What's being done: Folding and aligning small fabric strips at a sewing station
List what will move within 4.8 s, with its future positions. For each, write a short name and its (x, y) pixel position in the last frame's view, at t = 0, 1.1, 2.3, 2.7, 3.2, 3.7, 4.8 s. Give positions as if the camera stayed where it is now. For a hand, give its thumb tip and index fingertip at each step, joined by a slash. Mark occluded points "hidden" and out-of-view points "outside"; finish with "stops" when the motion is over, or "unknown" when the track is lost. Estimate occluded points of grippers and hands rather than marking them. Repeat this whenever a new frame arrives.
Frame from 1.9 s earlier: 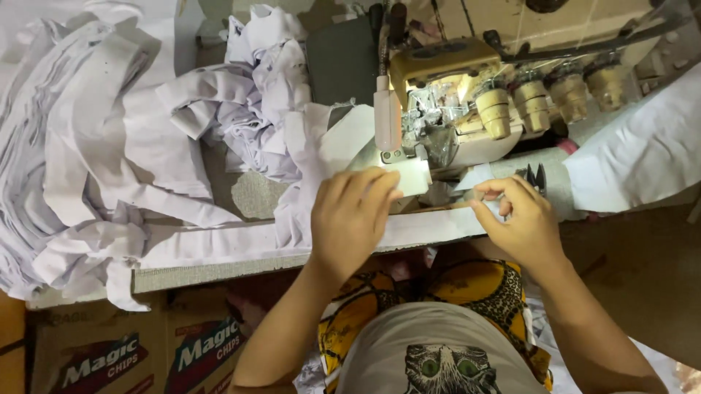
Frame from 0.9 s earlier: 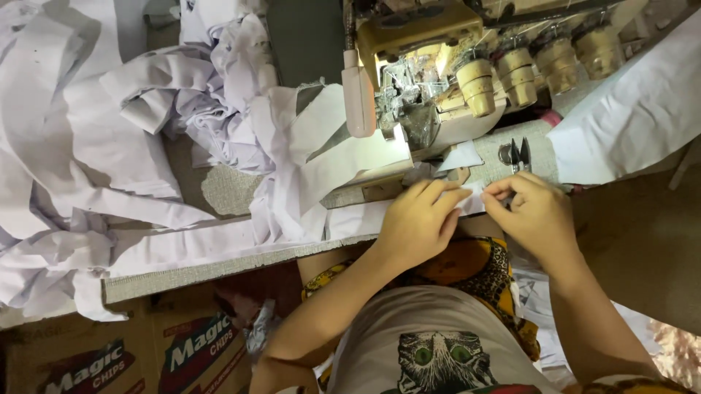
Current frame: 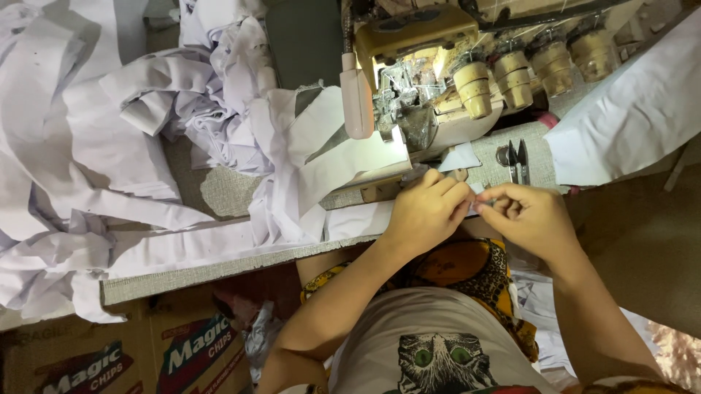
white fabric strip: (350, 164) (350, 164) (350, 164) hidden hidden hidden (299, 117)
white fabric strip: (367, 219) (430, 224) (380, 168) (366, 154) (368, 154) (376, 159) (308, 125)
left hand: (467, 195)/(460, 201) (446, 229)/(441, 213) (357, 166)/(345, 164) (358, 151)/(347, 146) (355, 152)/(344, 146) (358, 174)/(379, 156) (363, 159)/(346, 110)
right hand: (482, 209)/(480, 202) (440, 243)/(443, 230) (413, 158)/(420, 169) (405, 140)/(411, 150) (415, 128)/(416, 149) (409, 162)/(412, 154) (420, 146)/(436, 161)

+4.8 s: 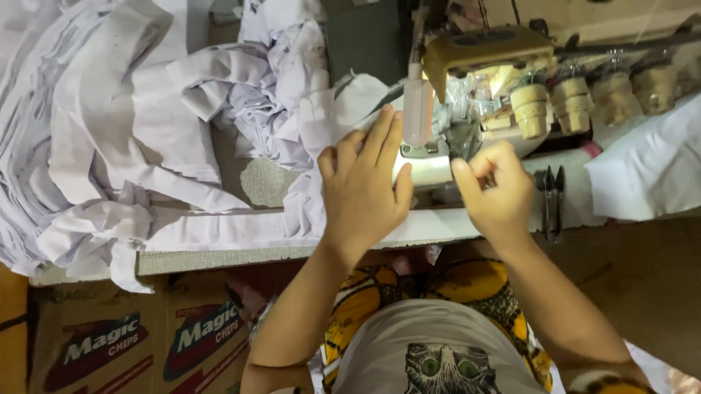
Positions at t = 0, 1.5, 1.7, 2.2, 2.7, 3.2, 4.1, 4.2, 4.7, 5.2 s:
white fabric strip: (356, 118) (370, 126) (370, 126) (370, 126) hidden hidden hidden hidden hidden hidden
white fabric strip: (367, 126) (378, 144) (378, 144) (378, 144) hidden hidden hidden hidden hidden hidden
white fabric strip: (427, 225) (481, 238) (437, 210) (431, 170) (403, 160) stops
white fabric strip: hidden (490, 218) (490, 218) (490, 218) (490, 218) (412, 217) (521, 209) (523, 207) (519, 209) (515, 206)
left hand: (406, 165)/(397, 116) (448, 250)/(449, 225) (399, 237)/(404, 207) (429, 215)/(427, 165) (430, 216)/(437, 192) (493, 215)/(504, 202) (504, 219)/(502, 215) (501, 220)/(492, 215) (498, 216)/(494, 220) (492, 229)/(491, 214)
right hand: (461, 160)/(475, 175) (527, 243)/(537, 245) (481, 192)/(499, 185) (474, 170)/(480, 158) (534, 196)/(533, 194) (520, 222)/(520, 202) (519, 222)/(536, 209) (523, 217)/(546, 207) (515, 219)/(536, 220) (499, 241)/(484, 208)

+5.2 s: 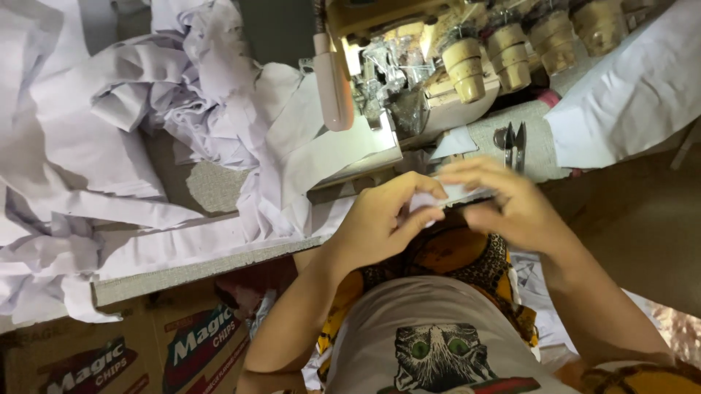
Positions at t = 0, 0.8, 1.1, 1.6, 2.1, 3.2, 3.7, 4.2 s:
white fabric strip: (438, 197) (326, 155) (311, 183) (314, 172) (326, 155) (342, 152) (346, 159) (342, 156)
left hand: (445, 208)/(442, 192) (343, 156)/(338, 137) (344, 176)/(342, 194) (342, 167)/(329, 153) (337, 146)/(325, 146) (347, 176)/(366, 152) (362, 188)/(367, 149) (363, 190)/(359, 142)
right hand: (458, 216)/(442, 182) (395, 127)/(398, 115) (413, 165)/(399, 179) (403, 140)/(400, 120) (397, 126)/(394, 113) (397, 139)/(408, 123) (403, 141)/(396, 131) (388, 136)/(426, 159)

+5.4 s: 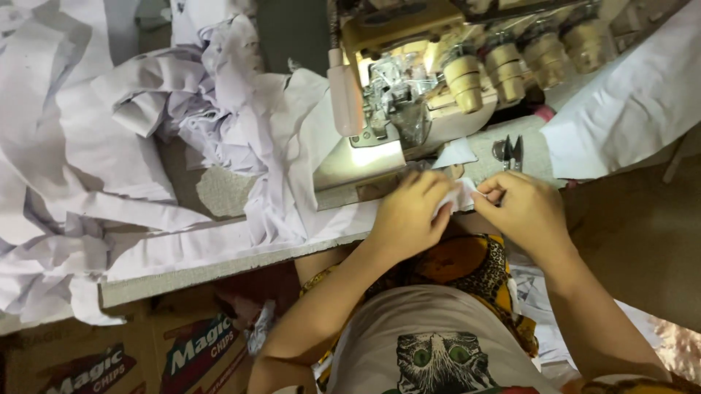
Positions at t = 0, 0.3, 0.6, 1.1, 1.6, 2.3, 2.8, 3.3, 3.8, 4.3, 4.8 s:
white fabric strip: (455, 197) (465, 201) (468, 203) (393, 229) (364, 165) (363, 160) (375, 154) (378, 153) (379, 150) (374, 149) (348, 151)
white fabric strip: hidden hidden hidden (410, 207) (410, 207) (410, 207) (410, 207) (410, 207) (410, 207) (410, 207) (453, 194)
left hand: (453, 209)/(453, 192) (469, 201)/(472, 180) (470, 199)/(467, 196) (388, 216)/(396, 218) (365, 166)/(350, 154) (355, 187)/(375, 169) (364, 181)/(375, 166) (366, 185)/(372, 164) (359, 181)/(368, 165) (357, 181)/(366, 161) (453, 200)/(460, 171)
right hand: (476, 194)/(483, 191) (482, 203)/(484, 194) (484, 203)/(493, 189) (485, 187)/(478, 185) (484, 263)/(481, 257) (540, 306)/(528, 293) (541, 316)/(531, 301) (538, 313)/(533, 301) (437, 166)/(407, 137) (435, 150)/(423, 128) (472, 198)/(476, 197)

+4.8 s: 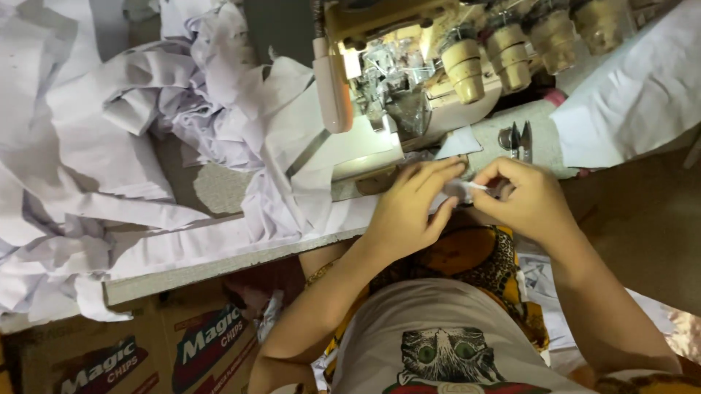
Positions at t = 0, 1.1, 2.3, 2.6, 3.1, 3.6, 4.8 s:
white fabric strip: (455, 193) (428, 197) (376, 202) (362, 161) (357, 143) (361, 142) (381, 147)
left hand: (455, 198)/(463, 167) (407, 199)/(401, 192) (352, 212)/(346, 215) (333, 171)/(330, 160) (341, 141)/(325, 141) (343, 147)/(328, 146) (362, 184)/(369, 138)
right hand: (476, 194)/(481, 192) (463, 176)/(451, 164) (428, 181)/(414, 196) (406, 158)/(410, 165) (395, 133)/(398, 130) (401, 132)/(398, 135) (399, 149)/(391, 123)

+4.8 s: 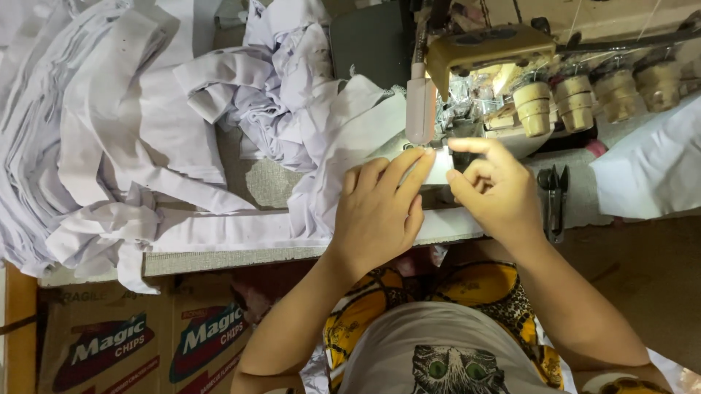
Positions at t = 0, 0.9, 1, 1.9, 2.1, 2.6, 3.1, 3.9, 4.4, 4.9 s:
white fabric strip: (433, 167) (365, 113) (363, 104) (370, 125) stops
white fabric strip: (444, 224) (444, 224) (444, 224) (433, 224) (463, 240) (434, 167) (426, 164) (396, 158) stops
bunch of white fabric strips: (104, 232) (104, 232) (104, 232) (104, 232) (104, 232) (104, 232) (104, 232) (106, 236) (99, 239) (220, 35)
left hand: (416, 196)/(431, 155) (403, 174)/(405, 125) (407, 168)/(400, 114) (374, 190)/(367, 148) (446, 240)/(459, 199) (417, 193)/(417, 180) (426, 208)/(416, 155) (166, 267)/(161, 214) (139, 274)/(133, 245) (60, 20)/outside
right hand: (454, 171)/(450, 146) (459, 151)/(477, 178) (477, 165)/(494, 186) (502, 222)/(511, 222) (491, 247)/(521, 237) (438, 167)/(456, 151) (466, 183)/(473, 175) (467, 192)/(473, 188) stops

